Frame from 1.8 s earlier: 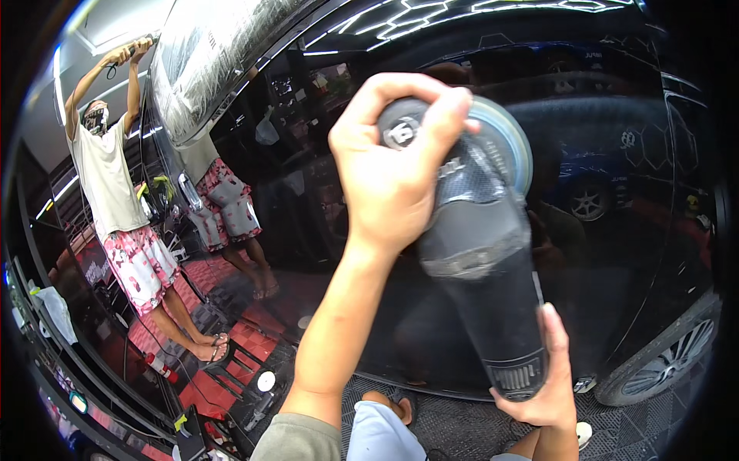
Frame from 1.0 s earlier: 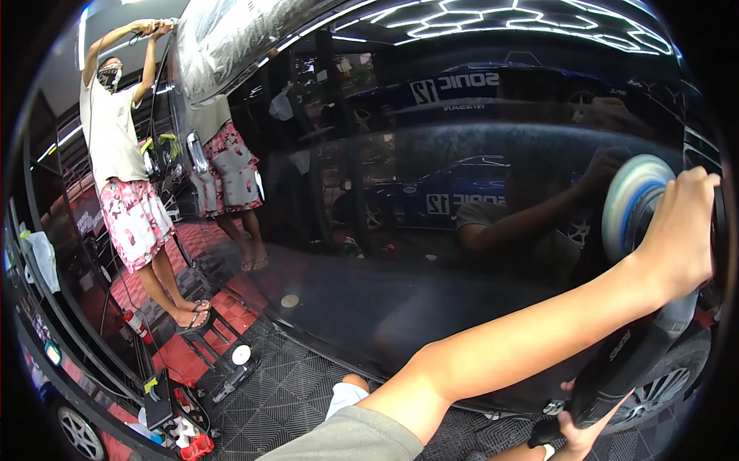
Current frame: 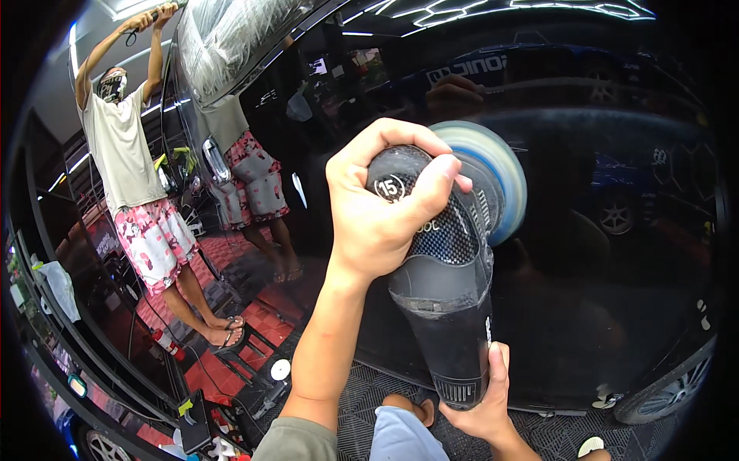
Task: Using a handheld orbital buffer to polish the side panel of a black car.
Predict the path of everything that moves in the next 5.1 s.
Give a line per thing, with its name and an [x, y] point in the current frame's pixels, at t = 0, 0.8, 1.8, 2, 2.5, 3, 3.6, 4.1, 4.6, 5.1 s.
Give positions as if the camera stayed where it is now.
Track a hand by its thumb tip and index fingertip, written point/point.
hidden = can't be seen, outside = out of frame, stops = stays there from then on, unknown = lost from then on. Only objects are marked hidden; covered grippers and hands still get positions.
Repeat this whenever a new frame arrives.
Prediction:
black orbital polisher with blue pad: [442, 274] [326, 267] [521, 334] [578, 339] [688, 330] hidden [579, 305] [399, 286] [322, 258] [340, 246]
left hand: [442, 162]/[444, 148] [285, 197]/[290, 189] [557, 283]/[523, 256] [653, 293]/[625, 260] unknown
right hand: [444, 396]/[492, 344] [367, 374]/[373, 326] [502, 432]/[550, 381] [535, 436]/[588, 381] [587, 438]/[657, 379] [613, 430]/[613, 459] [517, 423]/[575, 356] [430, 390]/[459, 343] [379, 373]/[381, 313] [403, 377]/[410, 305]

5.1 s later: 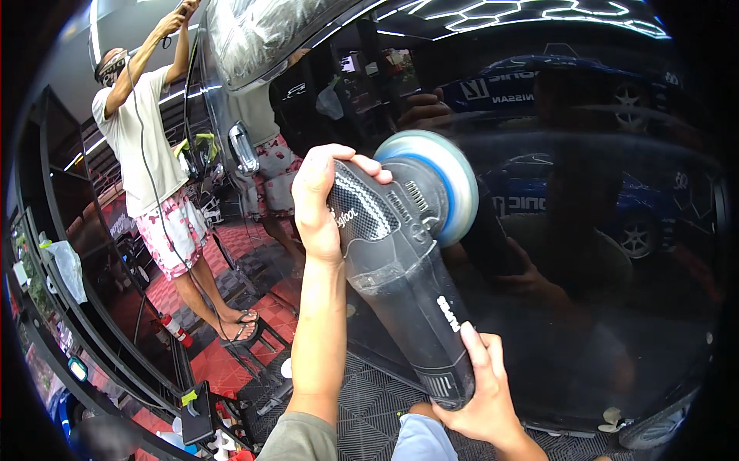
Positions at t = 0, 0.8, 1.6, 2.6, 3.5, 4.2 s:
black orbital polisher with blue pad: [395, 256] [623, 282] hidden [676, 318] [578, 306] [480, 288]
left hand: [311, 162]/[347, 152] [616, 104]/[630, 116] unknown
right hand: [439, 396]/[461, 324] [546, 443]/[621, 360] unknown

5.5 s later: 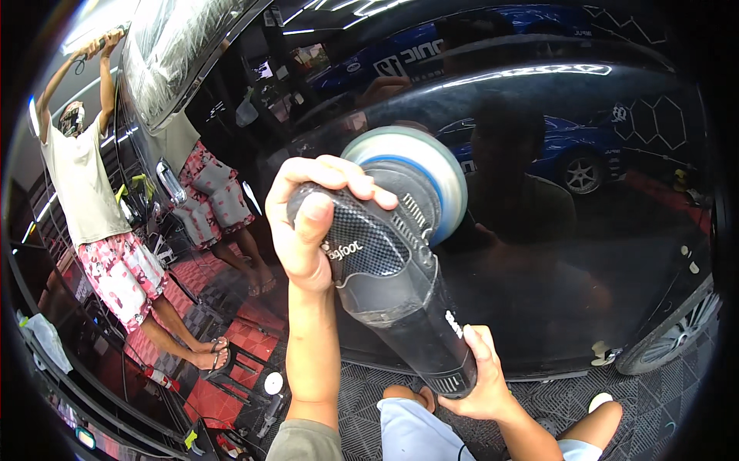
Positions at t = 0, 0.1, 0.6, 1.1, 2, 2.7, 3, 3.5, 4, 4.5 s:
black orbital polisher with blue pad: [393, 282] [416, 285] [457, 282] [514, 277] [682, 264] [685, 291] [622, 304] [476, 302] [406, 295] [347, 316]
left hand: [310, 206]/[338, 179] [348, 200]/[371, 172] [411, 181]/[428, 149] [496, 141]/[510, 127] unknown
right hand: [438, 390]/[462, 329] [451, 394]/[478, 330] [474, 402]/[509, 332] [500, 401]/[548, 329] [608, 380]/[656, 314] [600, 384]/[637, 333] [542, 399]/[564, 345] [458, 406]/[503, 340] [404, 396]/[446, 340] [397, 397]/[403, 366]

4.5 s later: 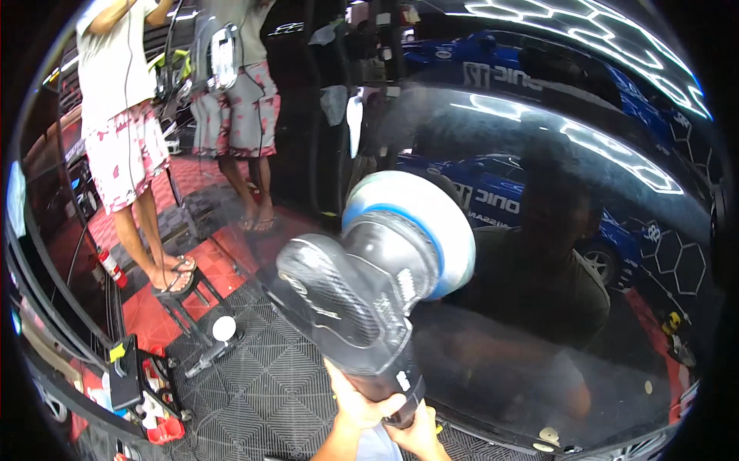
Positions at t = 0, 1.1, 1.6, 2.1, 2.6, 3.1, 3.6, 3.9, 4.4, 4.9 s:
black orbital polisher with blue pad: [372, 317] [603, 361] [654, 382] hidden hidden hidden hidden hidden hidden [645, 366]
left hand: [404, 399]/[330, 334] [576, 454]/[588, 364] [623, 460]/[656, 387] unknown
right hand: [381, 419]/[402, 389] outside/[504, 441] outside/[550, 456] outside outside outside outside outside outside outside/[556, 458]

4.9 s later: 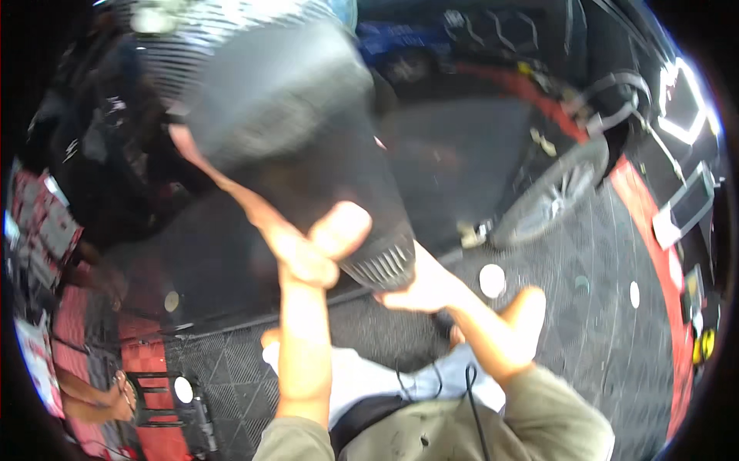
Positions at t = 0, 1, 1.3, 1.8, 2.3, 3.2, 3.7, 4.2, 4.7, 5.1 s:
black orbital polisher with blue pad: [294, 121] [168, 218] [154, 215] [177, 177] [116, 216] [125, 189] [153, 162] [223, 120] [300, 81] [390, 59]
left hand: [362, 240]/[220, 125] [163, 273]/[181, 185] [161, 274]/[182, 179] [180, 267]/[126, 211] [119, 281]/[92, 236] [134, 257]/[123, 188] [167, 239]/[136, 171] [243, 204]/[164, 147] [325, 175]/[202, 106] [426, 149]/[279, 51]
right hand: [385, 297]/[371, 262] [296, 332]/[288, 302] [292, 329]/[276, 301] [260, 320]/[256, 304] [224, 324]/[220, 300] [244, 313]/[232, 224] [276, 306]/[273, 209] [318, 298]/[335, 198] [359, 286]/[387, 191] [404, 269]/[419, 209]

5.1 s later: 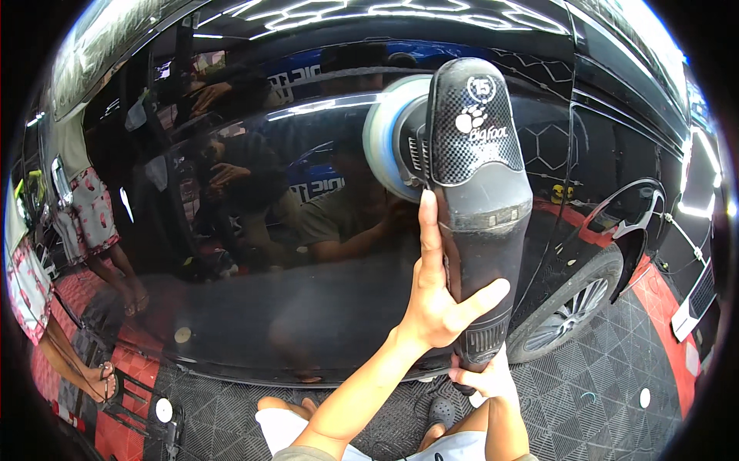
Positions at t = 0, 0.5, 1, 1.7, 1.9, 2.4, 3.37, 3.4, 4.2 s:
black orbital polisher with blue pad: [479, 205] [533, 203] [581, 201] [590, 220] [557, 218] [503, 203] [376, 231] [373, 232] [271, 238]
left hand: [501, 290]/[414, 192] [551, 278]/[495, 179] [589, 267]/[558, 176] [587, 279]/[570, 195] [554, 294]/[525, 203] [503, 299]/[446, 198] [373, 330]/[284, 235] [368, 332]/[279, 236] [254, 325]/[199, 249]
right hand: [450, 373]/[471, 326] [483, 367]/[506, 313] [517, 356]/[523, 322] [513, 358]/[517, 329] [482, 368]/[488, 336] [447, 370]/[454, 346] [374, 388]/[405, 327] [371, 389]/[403, 325] [312, 384]/[337, 320]

